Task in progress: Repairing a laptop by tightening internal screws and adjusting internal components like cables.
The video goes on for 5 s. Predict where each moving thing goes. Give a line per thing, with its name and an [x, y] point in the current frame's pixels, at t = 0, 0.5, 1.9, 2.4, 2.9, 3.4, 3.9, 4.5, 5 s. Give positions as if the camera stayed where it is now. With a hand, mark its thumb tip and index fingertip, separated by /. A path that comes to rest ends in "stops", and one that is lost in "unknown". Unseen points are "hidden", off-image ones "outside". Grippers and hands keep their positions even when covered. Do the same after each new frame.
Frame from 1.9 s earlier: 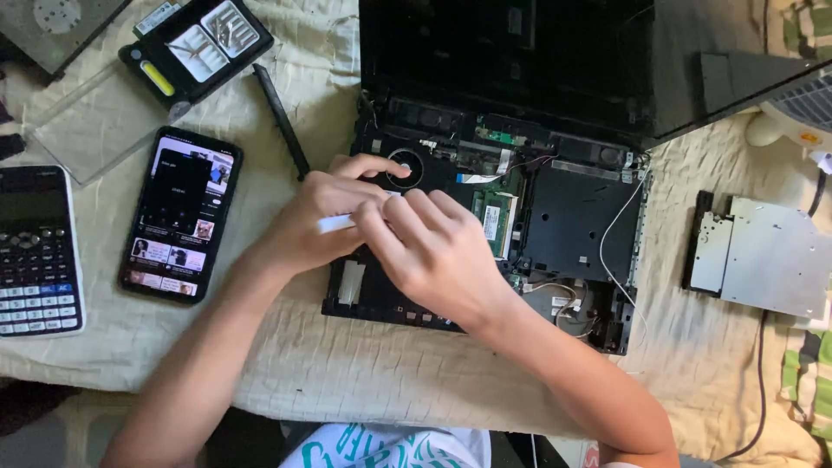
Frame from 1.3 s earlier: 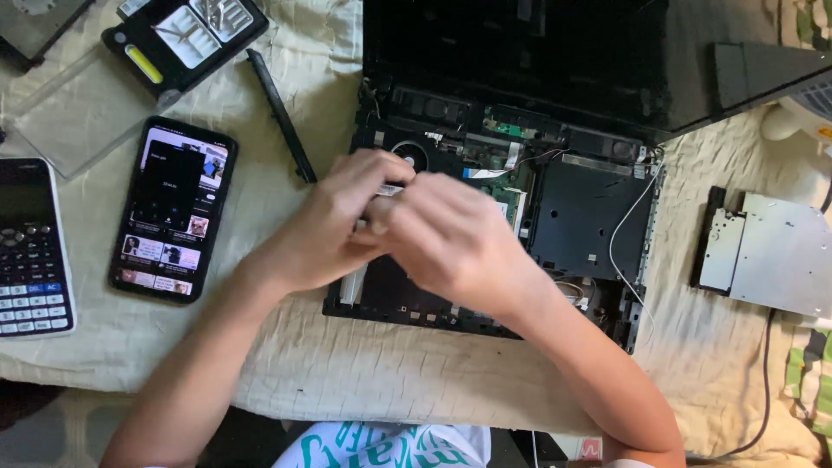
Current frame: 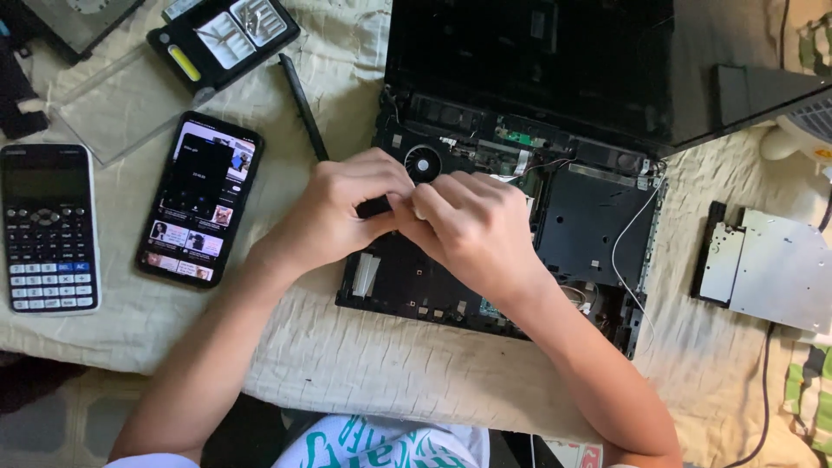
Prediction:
white precision screwdriver: [417, 211] [412, 194] [410, 190] hidden hidden hidden hidden hidden [410, 210]
left hand: [426, 213]/[414, 215] [407, 211]/[406, 219] [408, 211]/[410, 217] [409, 222]/[422, 204] [409, 202]/[413, 201] stops
right hand: [404, 199]/[423, 215] [441, 203]/[411, 206] [420, 203]/[421, 205] [447, 198]/[420, 205] [436, 201]/[414, 204] [448, 219]/[412, 211] [459, 219]/[424, 221] [445, 222]/[417, 217] [411, 212]/[423, 227]

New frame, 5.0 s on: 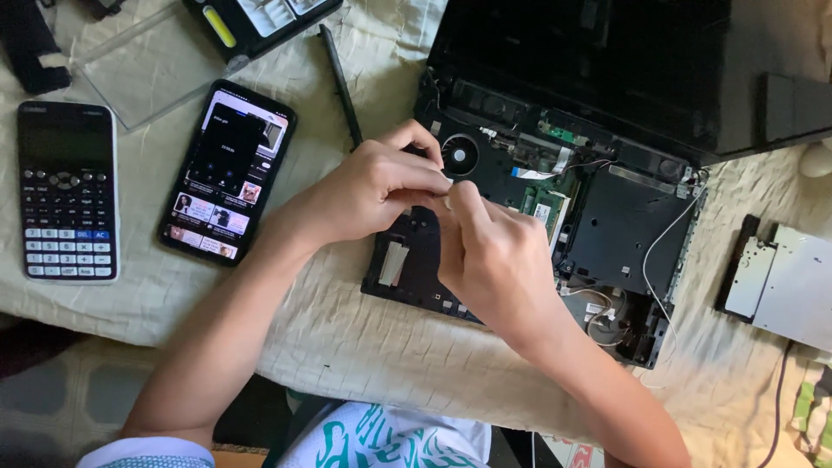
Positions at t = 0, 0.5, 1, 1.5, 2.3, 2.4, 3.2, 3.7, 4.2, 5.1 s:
white precision screwdriver: [449, 202] [452, 199] [454, 219] [447, 226] [445, 222] [446, 222] [487, 204] [524, 199] [516, 187] [560, 212]
left hand: [443, 195]/[445, 201] [444, 200]/[458, 187] [446, 225]/[455, 223] [445, 223]/[444, 230] [434, 217]/[442, 228] [430, 215]/[449, 227] [442, 219]/[451, 220] [453, 235]/[463, 215] [454, 226]/[460, 214] [490, 226]/[484, 246]
right hand: [449, 204]/[462, 221] [447, 199]/[465, 215] [448, 222]/[467, 233] [449, 229]/[467, 243] [435, 224]/[462, 242] [433, 222]/[457, 244] [512, 193]/[539, 258] [568, 164]/[561, 213] [546, 161]/[543, 204] [616, 200]/[603, 197]

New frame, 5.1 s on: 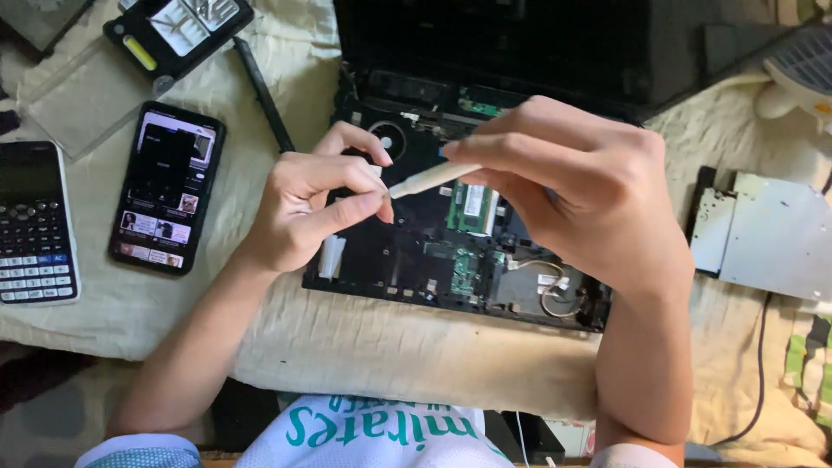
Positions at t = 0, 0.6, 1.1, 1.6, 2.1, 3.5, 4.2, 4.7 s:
white precision screwdriver: [435, 175] outside [754, 178] [688, 157] [677, 92] [606, 117] [518, 145] [515, 137]
left hand: [376, 198]/[385, 220] [690, 197]/[614, 204] [622, 172]/[569, 174] [563, 85]/[539, 109] [519, 42]/[503, 83] [492, 5]/[440, 65] [486, 141]/[488, 158] [482, 141]/[478, 152]
right hand: [473, 154]/[458, 152] [828, 165]/outside [799, 200]/[823, 153] [723, 187]/[755, 137] [735, 116]/[776, 76] [621, 103]/[624, 105] [528, 137]/[537, 157] [510, 127]/[556, 153]

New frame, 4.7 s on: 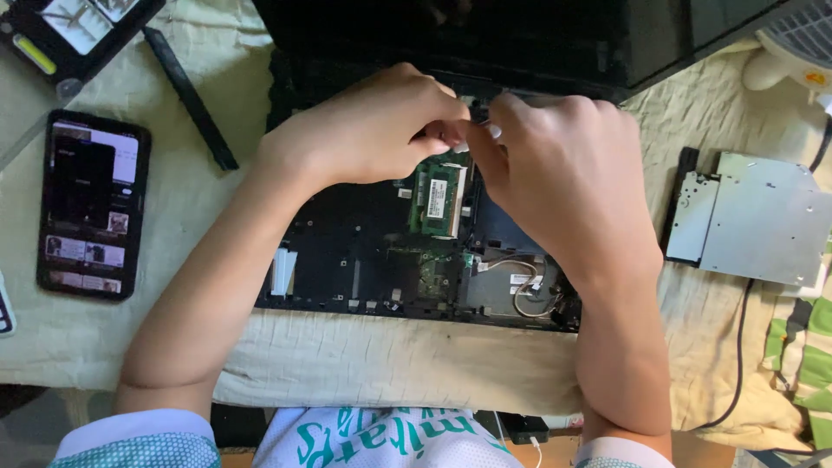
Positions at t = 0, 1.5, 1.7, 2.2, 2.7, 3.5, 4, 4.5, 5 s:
left hand: [446, 140]/[443, 151] [465, 160]/[447, 151] [467, 159]/[450, 149] [475, 169]/[447, 152] [470, 164]/[459, 149] [451, 142]/[451, 147] [460, 143]/[460, 146] [467, 146]/[456, 146] [457, 143]/[461, 136]
right hand: [475, 124]/[525, 155] [472, 124]/[492, 130] [471, 131]/[489, 133] [495, 127]/[501, 130] [476, 132]/[488, 135] [481, 138]/[507, 147] [485, 129]/[506, 143] [440, 130]/[514, 152] [442, 140]/[512, 157]

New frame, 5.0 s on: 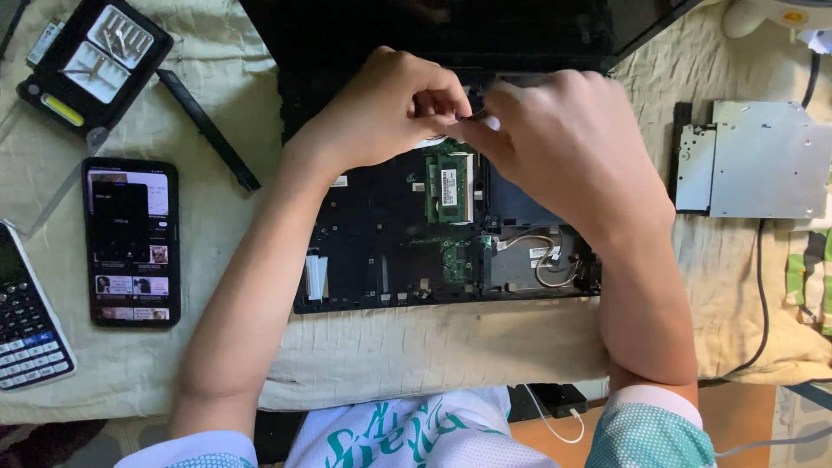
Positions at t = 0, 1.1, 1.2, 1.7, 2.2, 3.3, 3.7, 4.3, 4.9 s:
white precision screwdriver: [486, 121] [475, 123] [469, 126] [519, 75] [500, 73] hidden hidden hidden hidden
left hand: [463, 128]/[465, 121] [391, 81]/[332, 72] [393, 82]/[334, 84] [393, 80]/[337, 72] [392, 83]/[339, 77] [373, 91]/[326, 92] [367, 94]/[320, 86] [365, 86]/[317, 79] [372, 91]/[317, 80]
right hand: [449, 127]/[517, 132] [490, 113]/[488, 106] [476, 118]/[489, 109] [526, 78]/[532, 67] [512, 75]/[511, 68] [471, 74]/[477, 71] [478, 70]/[479, 66] [482, 73]/[490, 57] [480, 84]/[481, 74]

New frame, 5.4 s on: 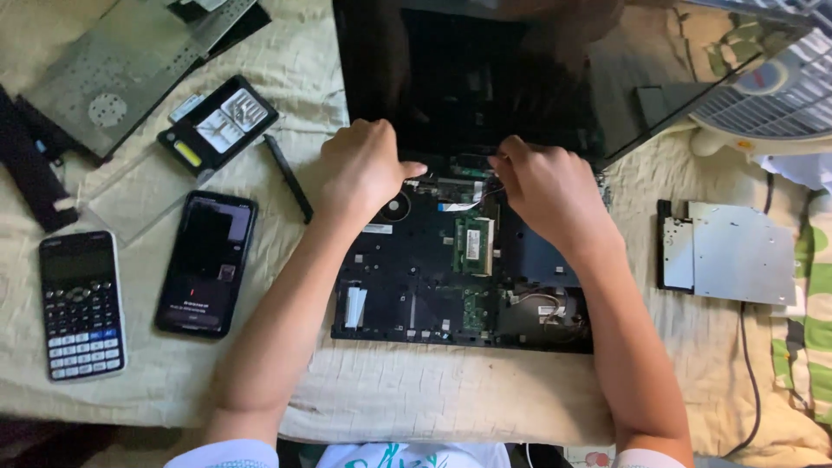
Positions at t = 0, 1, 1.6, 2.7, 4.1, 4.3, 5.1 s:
white precision screwdriver: hidden [493, 157] [496, 167] [509, 160] [620, 184] [617, 173] [609, 167]
left hand: [416, 161]/[381, 158] [482, 162]/[468, 159] [494, 176]/[463, 183] [475, 181]/[460, 192] [497, 163]/[497, 164] [482, 189]/[478, 192] [474, 163]/[472, 171]
right hand: [501, 161]/[506, 157] [477, 154]/[479, 130] [213, 376]/[214, 338] [380, 266]/[385, 219] [627, 182]/[635, 180] [625, 176]/[633, 171] [616, 158]/[628, 160]

